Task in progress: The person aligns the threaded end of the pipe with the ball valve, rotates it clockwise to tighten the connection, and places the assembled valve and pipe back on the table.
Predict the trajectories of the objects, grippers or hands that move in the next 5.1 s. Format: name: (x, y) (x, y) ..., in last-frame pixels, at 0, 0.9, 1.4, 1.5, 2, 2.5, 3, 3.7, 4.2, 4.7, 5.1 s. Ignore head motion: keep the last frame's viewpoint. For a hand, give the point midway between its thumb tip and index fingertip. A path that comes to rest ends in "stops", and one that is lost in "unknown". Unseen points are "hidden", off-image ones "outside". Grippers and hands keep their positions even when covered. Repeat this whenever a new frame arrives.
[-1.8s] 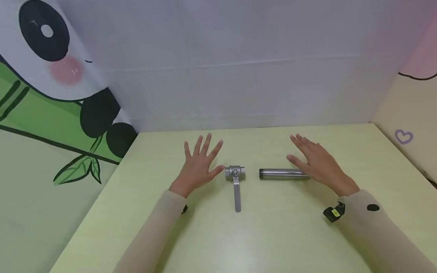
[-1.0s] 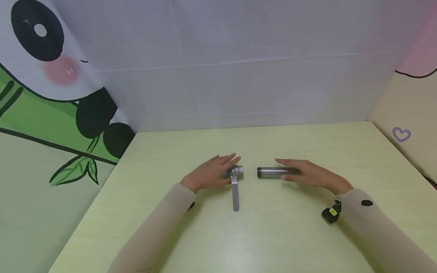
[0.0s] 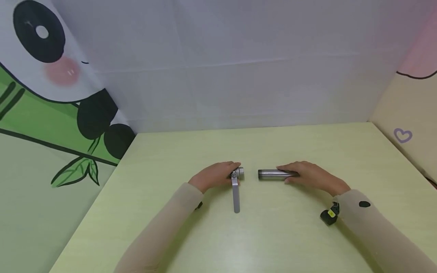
threaded steel pipe: (283, 174) (283, 174) (282, 173) (282, 173) (278, 171) (277, 169) (275, 167) (274, 168) stops
right hand: (275, 174) (276, 175) (276, 174) (275, 174) (273, 173) (273, 171) (271, 169) (269, 170) (266, 171) (265, 169) (266, 174)

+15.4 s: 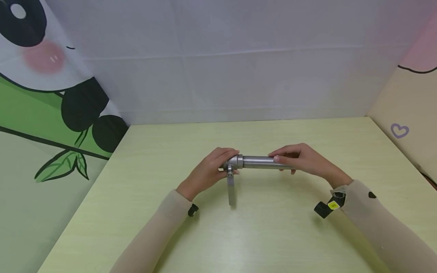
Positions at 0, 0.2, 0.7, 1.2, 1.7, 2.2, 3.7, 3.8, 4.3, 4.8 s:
right hand: (266, 158) (265, 163) (264, 164) (263, 162) (263, 160) (262, 163) (264, 163) (264, 163) (264, 169) (261, 170)

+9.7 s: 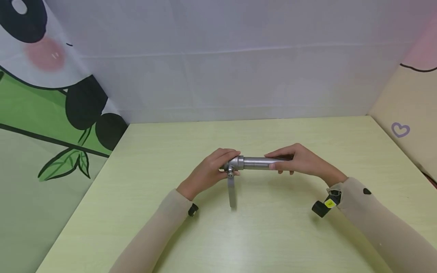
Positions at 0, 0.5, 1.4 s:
steel ball valve with lever handle: (232, 167) (234, 167) (242, 155)
threaded steel pipe: (272, 164) (273, 164) (279, 149)
left hand: (232, 165) (234, 165) (242, 153)
right hand: (261, 163) (263, 162) (267, 153)

